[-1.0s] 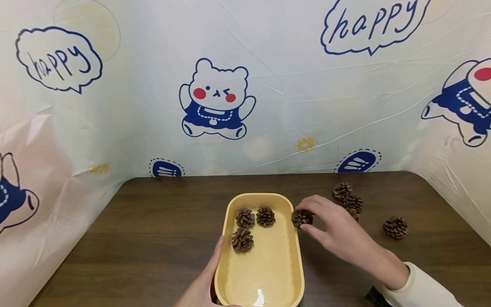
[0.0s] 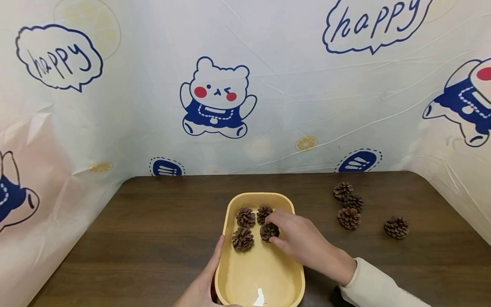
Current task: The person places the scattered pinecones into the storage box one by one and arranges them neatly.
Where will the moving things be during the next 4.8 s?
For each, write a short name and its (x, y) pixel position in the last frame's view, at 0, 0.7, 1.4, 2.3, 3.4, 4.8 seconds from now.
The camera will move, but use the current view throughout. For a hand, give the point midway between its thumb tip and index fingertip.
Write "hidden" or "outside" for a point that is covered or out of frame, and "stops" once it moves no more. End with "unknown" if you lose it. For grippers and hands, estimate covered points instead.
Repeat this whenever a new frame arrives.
right hand: (261, 232) (259, 234) (258, 235) (268, 229) (341, 220) (385, 220)

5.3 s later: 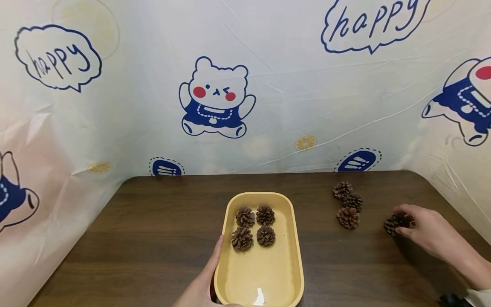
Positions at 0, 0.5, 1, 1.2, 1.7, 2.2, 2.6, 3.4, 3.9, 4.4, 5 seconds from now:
dark brown pinecone: (396, 225) (395, 224) (392, 219) (387, 219) (373, 220) (347, 223) (323, 228) (275, 243) (250, 255) (239, 264) (238, 262)
right hand: (390, 220) (387, 219) (380, 217) (375, 217) (360, 220) (334, 223) (309, 227) (265, 243) (242, 254) (230, 261) (229, 259)

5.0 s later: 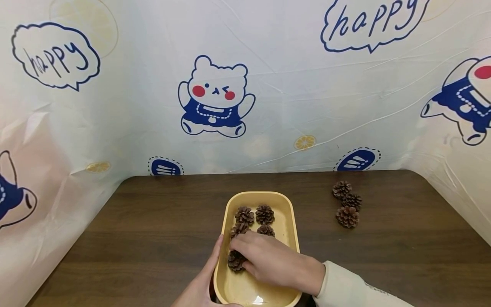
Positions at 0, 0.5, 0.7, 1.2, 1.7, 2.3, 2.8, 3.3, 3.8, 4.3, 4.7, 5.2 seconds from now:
right hand: (228, 258) (228, 255) (228, 255) (228, 255) (228, 254) (229, 253) (241, 244) (265, 235) (294, 224) (319, 216) (330, 213) (335, 214)

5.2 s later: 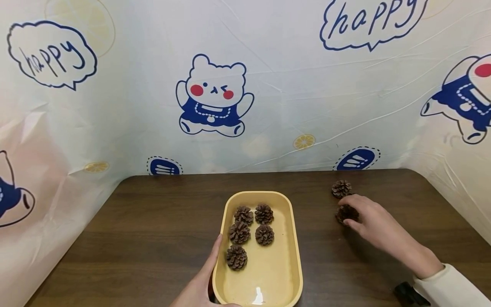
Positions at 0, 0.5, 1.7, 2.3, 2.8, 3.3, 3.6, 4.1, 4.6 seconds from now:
reddish-brown pinecone: (347, 215) (346, 215) (345, 217) (346, 219) (346, 219) (344, 218) (341, 216) (331, 213) (315, 216)
right hand: (334, 213) (335, 214) (335, 218) (337, 218) (337, 218) (335, 218) (331, 216) (321, 213) (306, 217)

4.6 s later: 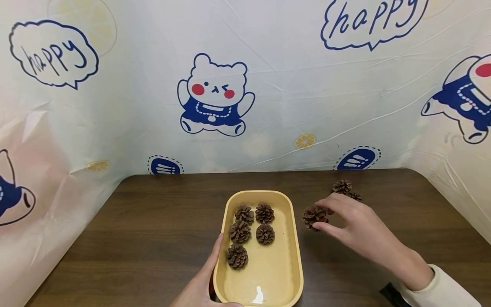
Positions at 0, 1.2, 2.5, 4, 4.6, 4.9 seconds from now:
reddish-brown pinecone: (315, 217) (287, 230) (269, 249) stops
right hand: (306, 217) (277, 229) (256, 251) (253, 256) (256, 254) (257, 254)

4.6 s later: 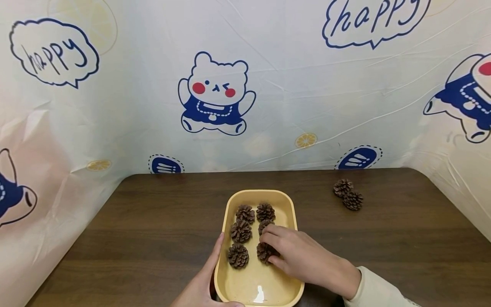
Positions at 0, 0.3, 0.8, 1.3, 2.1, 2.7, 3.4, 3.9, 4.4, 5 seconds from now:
right hand: (257, 253) (258, 253) (258, 253) (258, 253) (261, 246) (273, 233) (298, 217) (316, 208) (329, 202) (341, 195)

